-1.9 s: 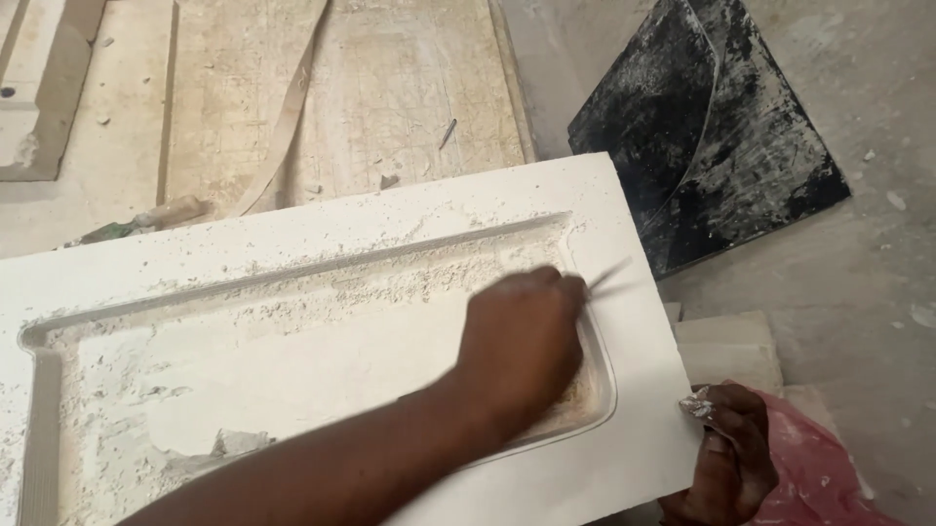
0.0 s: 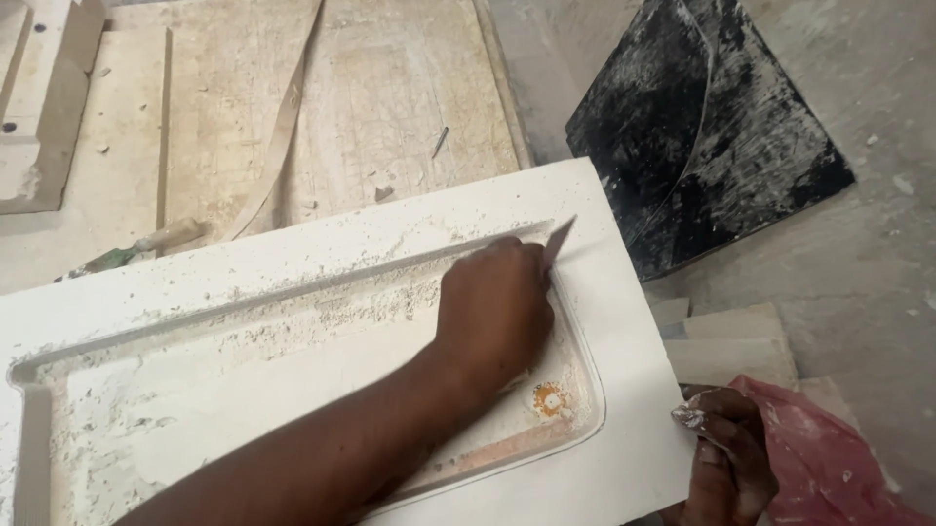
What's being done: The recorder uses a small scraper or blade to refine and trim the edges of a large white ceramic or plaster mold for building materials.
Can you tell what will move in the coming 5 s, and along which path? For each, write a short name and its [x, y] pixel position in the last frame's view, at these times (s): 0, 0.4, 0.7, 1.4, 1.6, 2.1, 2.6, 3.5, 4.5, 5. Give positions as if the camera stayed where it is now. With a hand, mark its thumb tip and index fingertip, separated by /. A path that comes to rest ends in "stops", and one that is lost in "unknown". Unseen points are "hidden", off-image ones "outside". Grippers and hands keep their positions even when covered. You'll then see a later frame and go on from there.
small pointed metal scraper blade: [556, 243] [604, 393] [531, 232] [546, 249] [568, 293] [556, 246] [612, 429] [609, 369] [583, 328] [537, 272]
left hand: [535, 280]/[533, 283] [553, 416]/[560, 401] [489, 262]/[499, 252] [504, 288]/[517, 273] [511, 297]/[528, 290] [515, 293]/[521, 288] [560, 436]/[563, 416] [560, 419]/[569, 403] [553, 363]/[555, 359] [518, 318]/[519, 310]

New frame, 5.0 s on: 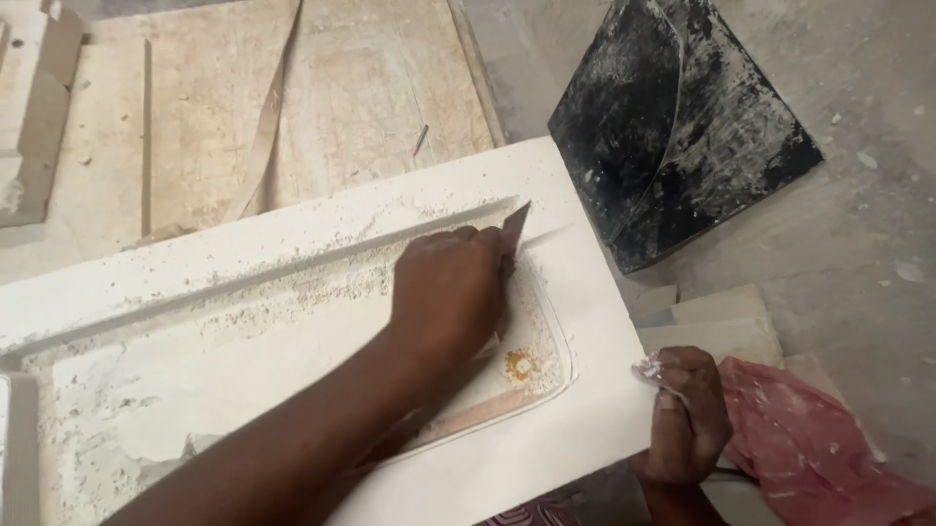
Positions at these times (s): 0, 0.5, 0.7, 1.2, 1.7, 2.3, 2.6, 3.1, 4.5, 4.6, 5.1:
small pointed metal scraper blade: [513, 229] [556, 291] [581, 337] [535, 267] [571, 344] [514, 245] [533, 268] [554, 382] [516, 226] [528, 240] [480, 214]
left hand: [496, 274]/[497, 268] [529, 328]/[530, 328] [534, 370]/[541, 368] [503, 306]/[504, 307] [520, 375]/[524, 370] [494, 267]/[490, 278] [501, 303]/[509, 310] [512, 378]/[518, 377] [493, 261]/[500, 265] [498, 286]/[508, 284] [467, 269]/[480, 273]
right hand: [667, 397]/[660, 365] [670, 392]/[657, 369] [673, 389]/[657, 366] [667, 406]/[658, 391] [671, 419]/[655, 384] [667, 422]/[650, 385] [665, 419]/[650, 380] [660, 406]/[651, 392] [663, 416]/[651, 376] [666, 412]/[654, 378] [718, 401]/[705, 368]

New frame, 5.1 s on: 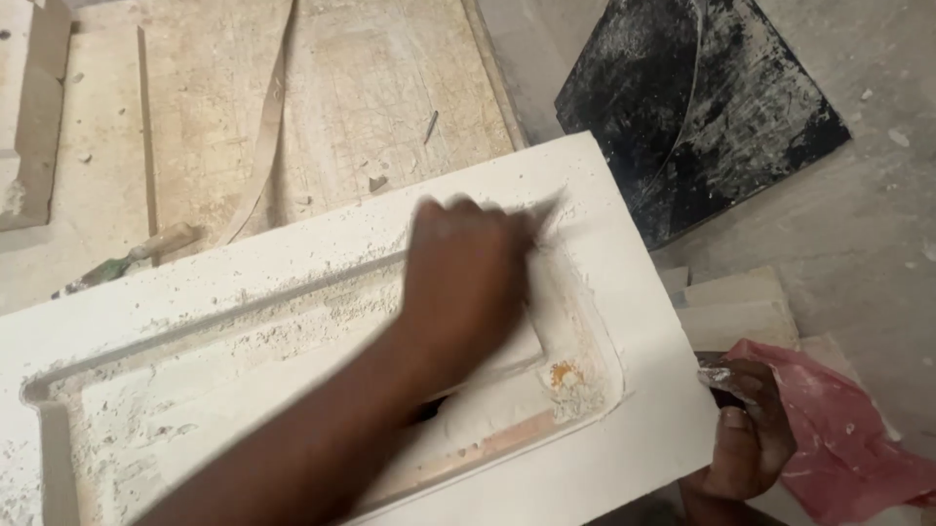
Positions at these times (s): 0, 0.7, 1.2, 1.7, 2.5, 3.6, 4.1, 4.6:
small pointed metal scraper blade: [541, 213] [583, 213] [583, 201] [591, 208] [597, 196] [641, 348] [657, 398] [592, 442]
left hand: [529, 271]/[541, 275] [550, 235]/[558, 234] [547, 225]/[560, 219] [550, 225]/[561, 219] [553, 229]/[567, 226] [591, 374]/[593, 369] [598, 398]/[599, 398] [543, 419]/[558, 414]
right hand: [775, 396]/[757, 361] [782, 396]/[764, 363] [785, 398]/[783, 343] [757, 397]/[771, 333] [765, 428]/[754, 391] [756, 430]/[747, 401] [738, 428]/[732, 425] [780, 426]/[746, 397]

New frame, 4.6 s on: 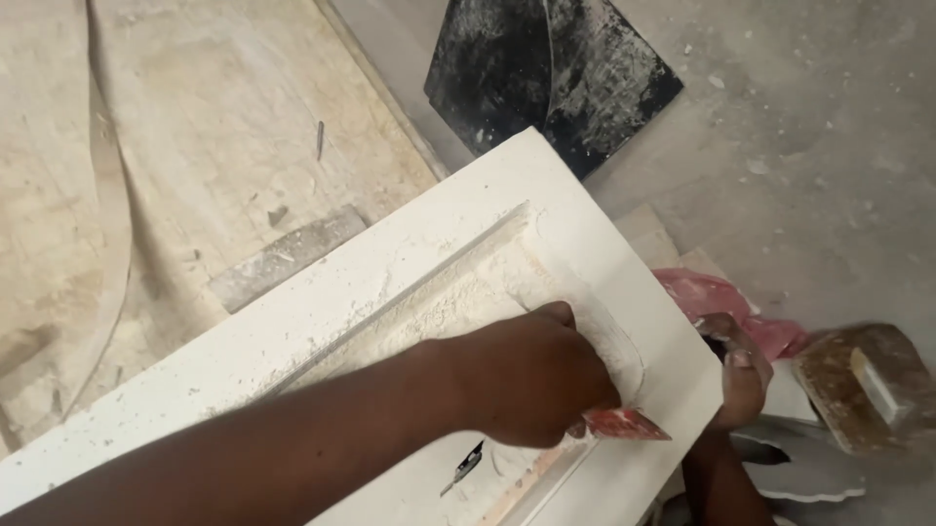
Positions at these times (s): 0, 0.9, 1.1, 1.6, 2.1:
small pointed metal scraper blade: [623, 425] [651, 408] [624, 441] [705, 339] [674, 379]
left hand: [574, 420]/[582, 409] [580, 430]/[578, 425] [590, 436]/[572, 424] [646, 368]/[634, 374] [608, 417]/[607, 409]
right hand: [736, 349]/[701, 332] [771, 365]/[745, 345] [776, 366]/[747, 346] [779, 350]/[740, 327] [765, 361]/[731, 337]

